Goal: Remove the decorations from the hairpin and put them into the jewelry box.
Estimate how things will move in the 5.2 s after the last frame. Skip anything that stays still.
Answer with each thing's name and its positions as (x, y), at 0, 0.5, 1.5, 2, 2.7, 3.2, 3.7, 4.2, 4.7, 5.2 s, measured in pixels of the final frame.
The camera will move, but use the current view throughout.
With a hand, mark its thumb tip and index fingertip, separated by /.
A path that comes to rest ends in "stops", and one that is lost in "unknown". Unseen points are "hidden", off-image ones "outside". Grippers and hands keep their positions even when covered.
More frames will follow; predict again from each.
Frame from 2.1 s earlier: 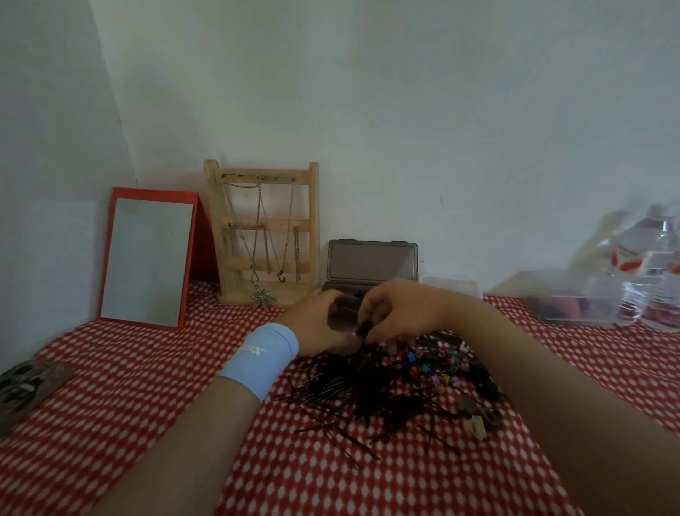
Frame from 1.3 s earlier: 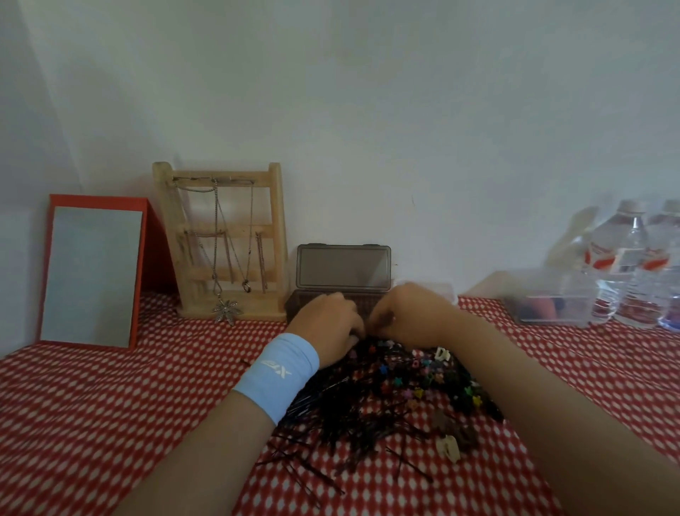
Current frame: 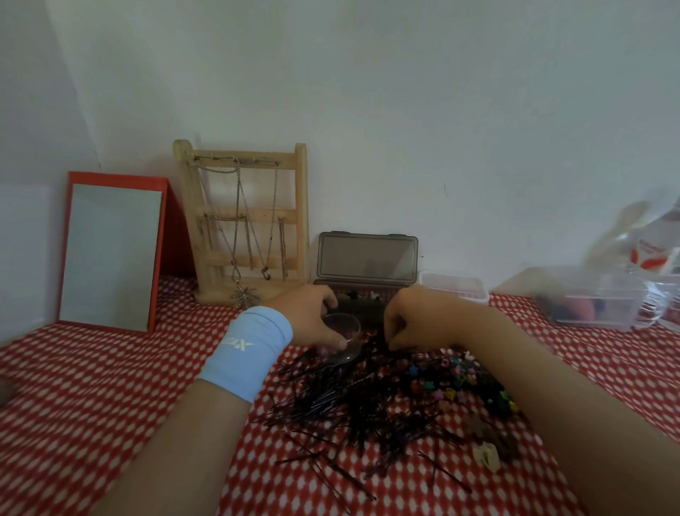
left hand: (347, 344)/(338, 304) (344, 301)/(349, 294) (400, 338)/(400, 332) (362, 328)/(331, 319) (401, 330)/(409, 329) (418, 355)/(422, 354) (437, 372)/(429, 369) (424, 364)/(420, 361) (403, 354)/(402, 351) (415, 367)/(410, 363)
right hand: (388, 344)/(388, 344) (358, 303)/(357, 296) (419, 357)/(411, 354) (404, 339)/(405, 334) (440, 360)/(433, 361) (440, 356)/(433, 355) (452, 353)/(449, 356) (448, 355)/(452, 352) (434, 363)/(432, 359) (432, 342)/(425, 349)

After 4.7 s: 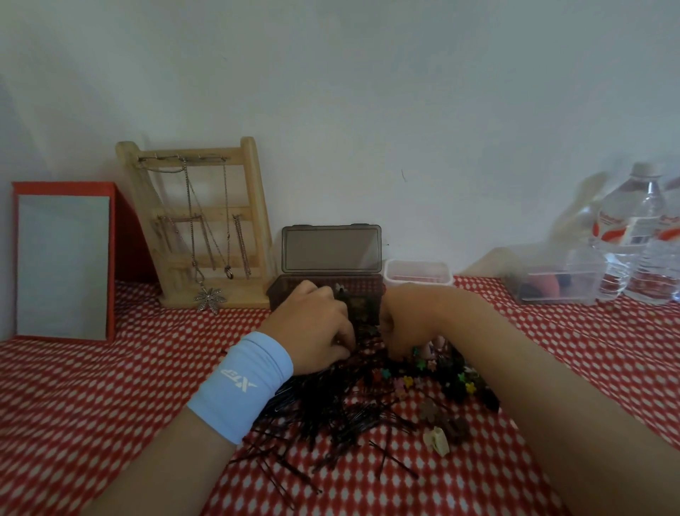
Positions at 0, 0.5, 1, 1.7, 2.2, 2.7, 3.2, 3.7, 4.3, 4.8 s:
small round clear container: hidden hidden hidden (304, 341) (281, 339) stops
left hand: (359, 344)/(360, 341) (372, 357)/(370, 352) (364, 360)/(369, 345) (317, 332)/(303, 318) (338, 319)/(350, 296) (383, 370)/(393, 362) (319, 310)/(324, 304) (343, 316)/(352, 315) (377, 338)/(395, 343) (386, 340)/(391, 346)
right hand: (393, 351)/(392, 347) (390, 331)/(382, 338) (395, 361)/(392, 357) (318, 313)/(304, 297) (391, 317)/(354, 318) (393, 330)/(381, 327) (339, 304)/(342, 302) (388, 326)/(362, 324) (418, 328)/(400, 324) (415, 343)/(401, 340)

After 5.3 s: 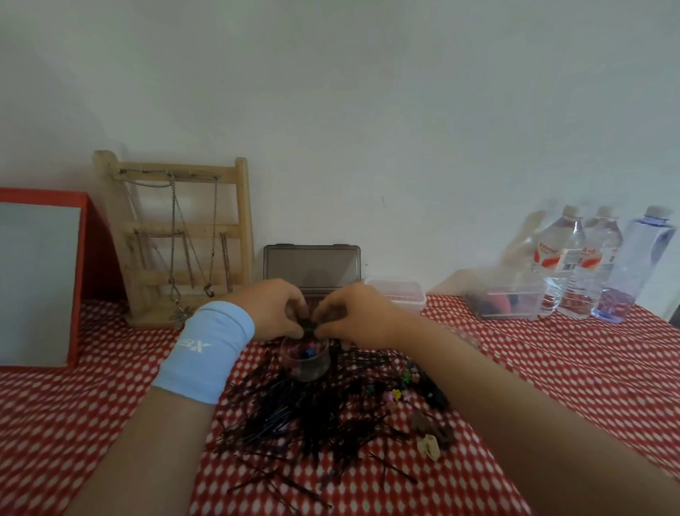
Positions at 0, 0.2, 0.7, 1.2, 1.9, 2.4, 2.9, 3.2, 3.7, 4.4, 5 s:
small round clear container: (306, 357) (306, 357) (353, 351) hidden hidden (353, 351) stops
yellow mini flower clip: (396, 394) (396, 394) (396, 394) (396, 394) (396, 394) (384, 364) (347, 344) hidden hidden hidden hidden
left hand: (305, 331)/(310, 318) (293, 322)/(288, 327) (348, 325)/(345, 323) (383, 377)/(387, 375) (371, 376)/(380, 377) (353, 324)/(357, 324) (344, 318)/(349, 312) (383, 350)/(393, 352) (378, 379)/(390, 375) (388, 371)/(398, 359) (338, 305)/(344, 294)
right hand: (316, 331)/(313, 320) (318, 325)/(319, 324) (375, 328)/(372, 339) (401, 374)/(388, 375) (404, 390)/(389, 383) (385, 364)/(383, 358) (360, 324)/(355, 314) (409, 354)/(402, 353) (408, 360)/(400, 358) (413, 377)/(405, 368) (386, 352)/(386, 349)

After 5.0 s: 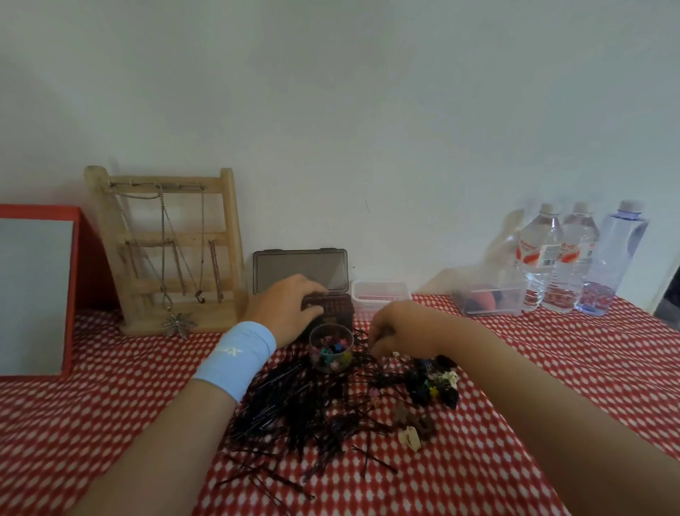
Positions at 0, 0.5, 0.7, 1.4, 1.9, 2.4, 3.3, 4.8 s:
left hand: (323, 305)/(329, 295) (331, 332)/(330, 323) (326, 337)/(329, 323) (380, 398)/(378, 389) (334, 328)/(336, 320) (385, 389)/(393, 379) (381, 394)/(385, 380) (404, 345)/(413, 343)
right hand: (370, 350)/(370, 347) (333, 315)/(334, 320) (335, 335)/(331, 318) (377, 398)/(368, 383) (351, 326)/(346, 322) (414, 398)/(406, 400) (410, 447)/(394, 428) (431, 337)/(412, 330)

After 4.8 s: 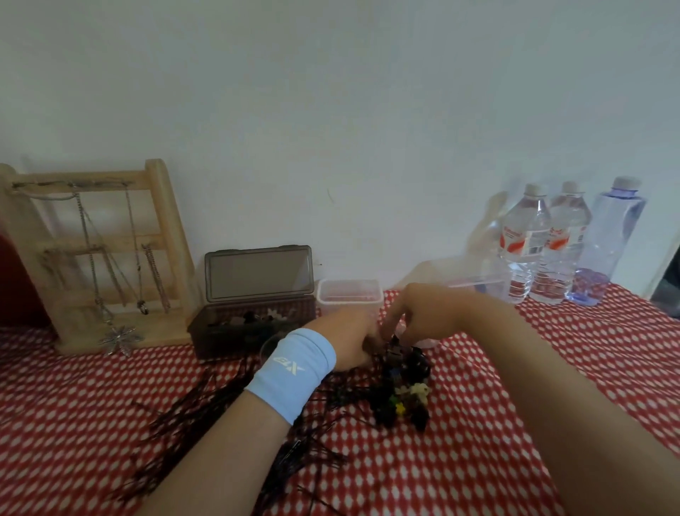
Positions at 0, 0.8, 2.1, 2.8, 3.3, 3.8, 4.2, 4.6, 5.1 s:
cream openwork hair clip: hidden hidden (363, 309) (365, 296) (365, 297) (367, 302) (368, 306) (372, 316) (377, 328)
black and brown claw clips: (410, 365) (410, 365) (410, 365) (410, 365) (410, 365) (410, 365) (410, 365) (412, 364) (406, 322)
left hand: (370, 354)/(381, 350) (392, 332)/(390, 331) (366, 293)/(368, 298) (365, 288)/(365, 285) (367, 294)/(370, 291) (366, 276)/(363, 271) (373, 306)/(377, 296) (398, 349)/(404, 338) (391, 338)/(392, 336)
right hand: (401, 343)/(380, 336) (393, 333)/(385, 329) (370, 314)/(371, 313) (380, 289)/(370, 299) (373, 281)/(361, 293) (357, 302)/(369, 316) (388, 329)/(377, 308) (400, 367)/(413, 357) (393, 307)/(406, 327)

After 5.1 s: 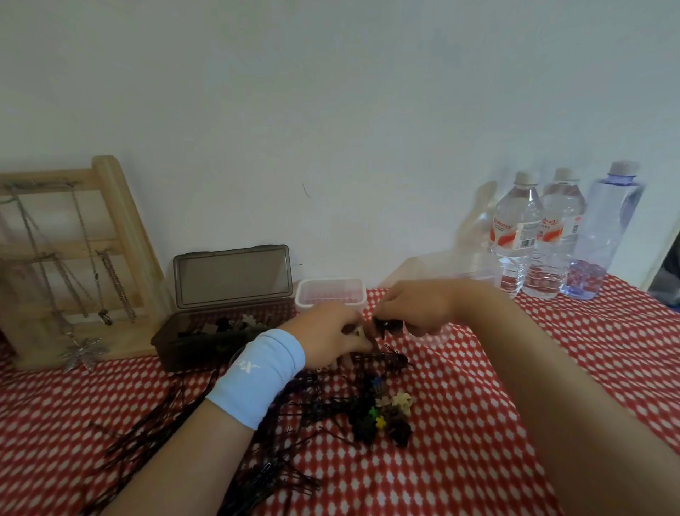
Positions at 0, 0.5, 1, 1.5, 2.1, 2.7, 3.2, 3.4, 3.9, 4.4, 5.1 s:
cream openwork hair clip: (359, 332) (262, 291) hidden hidden hidden hidden hidden hidden hidden hidden hidden
cream flower clip: (402, 402) (402, 402) (402, 402) (402, 402) (402, 402) (396, 361) (383, 359) (387, 362) (396, 370) (407, 379) (410, 411)
black and brown claw clips: (389, 326) (321, 301) hidden hidden hidden hidden hidden hidden hidden hidden hidden
black flower claw clip: (364, 429) (364, 429) (364, 429) (364, 429) (364, 429) (327, 427) (322, 439) (322, 439) (322, 439) (326, 401) (325, 382)
left hand: (371, 344)/(374, 342) (274, 297)/(273, 294) (236, 318)/(242, 300) (229, 322)/(240, 312) (366, 375)/(370, 375) (347, 410)/(364, 381) (331, 366)/(352, 372) (330, 365)/(342, 375) (325, 410)/(344, 400) (340, 419)/(359, 395) (339, 397)/(356, 389)
right hand: (374, 310)/(389, 331) (313, 286)/(308, 294) (271, 296)/(254, 286) (258, 317)/(235, 324) (396, 388)/(377, 382) (398, 370)/(371, 359) (384, 370)/(359, 379) (372, 369)/(367, 380) (379, 404)/(375, 392) (413, 398)/(378, 405) (390, 407)/(365, 382)

